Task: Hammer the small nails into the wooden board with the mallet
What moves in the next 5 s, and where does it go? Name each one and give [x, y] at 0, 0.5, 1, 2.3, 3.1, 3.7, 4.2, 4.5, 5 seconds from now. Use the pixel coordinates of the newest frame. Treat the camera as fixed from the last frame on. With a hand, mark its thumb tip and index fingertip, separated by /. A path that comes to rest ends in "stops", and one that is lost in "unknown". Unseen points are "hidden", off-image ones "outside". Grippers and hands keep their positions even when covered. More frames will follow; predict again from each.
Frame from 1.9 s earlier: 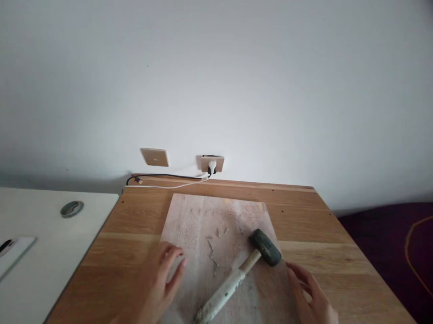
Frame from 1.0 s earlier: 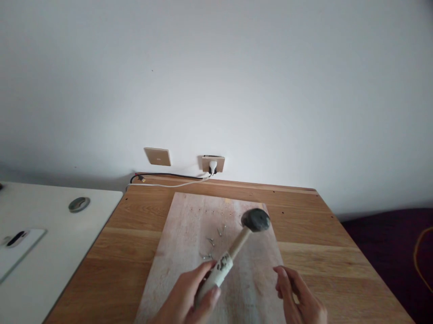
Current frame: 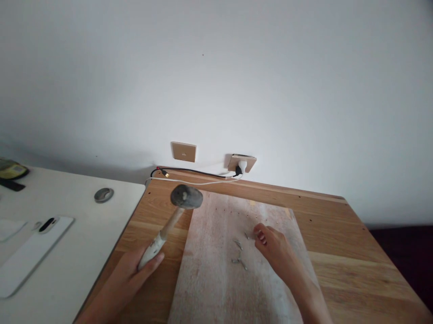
rubber mallet with white grip: [169, 226] [171, 224] [180, 226] [189, 221] [180, 223] [188, 221] [195, 220] [204, 219] [204, 216]
small metal nail: [256, 237] [221, 206] [216, 210] hidden hidden hidden hidden hidden hidden
small metal nail: [271, 232] [271, 232] [271, 232] [228, 207] [225, 207] [222, 206] [222, 205] hidden hidden
left hand: [166, 255]/[158, 266] [168, 248]/[155, 263] [169, 247]/[163, 256] [176, 243]/[172, 251] [166, 246]/[168, 248] [173, 245]/[173, 249] [181, 242]/[179, 249] [190, 238]/[185, 245] [190, 235]/[185, 242]
right hand: [261, 240]/[253, 237] [224, 209]/[217, 209] [218, 209]/[213, 209] [233, 210]/[225, 205] [231, 211]/[224, 209] [228, 212]/[220, 209] [228, 212]/[220, 204] [236, 214]/[234, 200] [255, 238]/[245, 242]

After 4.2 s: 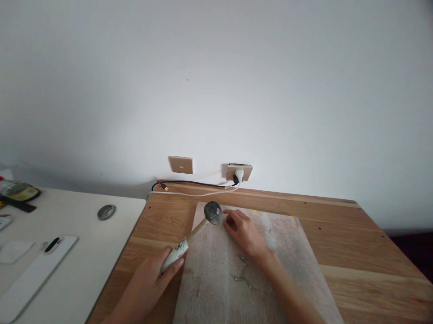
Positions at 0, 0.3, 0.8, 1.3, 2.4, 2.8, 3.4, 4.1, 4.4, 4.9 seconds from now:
rubber mallet with white grip: [194, 234] [204, 232] [203, 229] [200, 233] [203, 232] [217, 232] [205, 234] [203, 234] [212, 234] [224, 232]
small metal nail: hidden hidden hidden [244, 261] [232, 223] hidden hidden hidden hidden hidden
small metal nail: [243, 250] [243, 250] [243, 250] [243, 250] [243, 250] [243, 250] [254, 229] [242, 224] [242, 227] hidden
left hand: [179, 259]/[178, 266] [188, 254]/[184, 261] [189, 251]/[185, 259] [185, 256]/[184, 261] [189, 256]/[185, 264] [199, 254]/[196, 257] [193, 259]/[188, 267] [190, 259]/[185, 270] [198, 258]/[192, 268] [208, 253]/[203, 256]
right hand: [228, 223]/[220, 216] [237, 225]/[233, 210] [258, 251]/[248, 257] [247, 261]/[249, 271] [234, 225]/[230, 217] [249, 238]/[246, 236] [251, 228]/[245, 231] [244, 225]/[234, 215] [242, 223]/[236, 215] [261, 239]/[254, 232]

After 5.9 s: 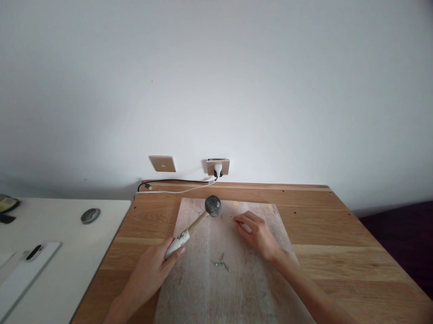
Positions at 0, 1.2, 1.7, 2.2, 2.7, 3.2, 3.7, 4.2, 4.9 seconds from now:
rubber mallet with white grip: [195, 225] [218, 225] [205, 225] [200, 223] [216, 221] [225, 225] [213, 223] [207, 224] [232, 221]
small metal nail: [222, 257] [222, 257] [216, 258] [241, 215] [239, 217] hidden hidden hidden hidden
small metal nail: [227, 267] [227, 267] [227, 267] [227, 267] [227, 267] [227, 267] [227, 268] [252, 217] [252, 220]
left hand: [182, 247]/[178, 255] [201, 244]/[198, 245] [192, 246]/[187, 253] [189, 244]/[183, 255] [202, 241]/[196, 250] [211, 244]/[206, 247] [202, 244]/[196, 252] [198, 246]/[190, 256] [217, 241]/[211, 245]
right hand: [239, 223]/[231, 224] [247, 231]/[243, 226] [220, 263]/[219, 269] [246, 216]/[241, 217] [243, 218]/[240, 213] [251, 242]/[245, 242] [228, 279]/[235, 287] [255, 222]/[248, 223] [255, 221]/[254, 211]

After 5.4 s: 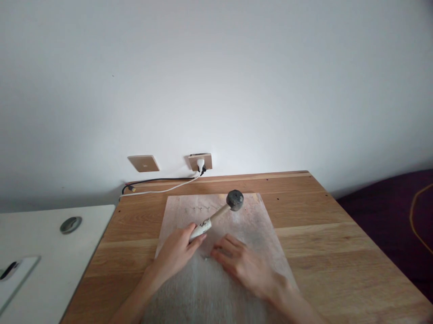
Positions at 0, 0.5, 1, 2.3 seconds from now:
rubber mallet with white grip: [216, 216] [201, 217] [204, 216] [240, 240]
small metal nail: [207, 257] [222, 239] [246, 208] [246, 209]
left hand: [203, 236]/[198, 240] [191, 238]/[185, 248] [194, 239]/[186, 249] [216, 263]/[219, 256]
right hand: [220, 258]/[214, 260] [227, 240]/[223, 247] [249, 210]/[245, 211] [278, 229]/[278, 221]

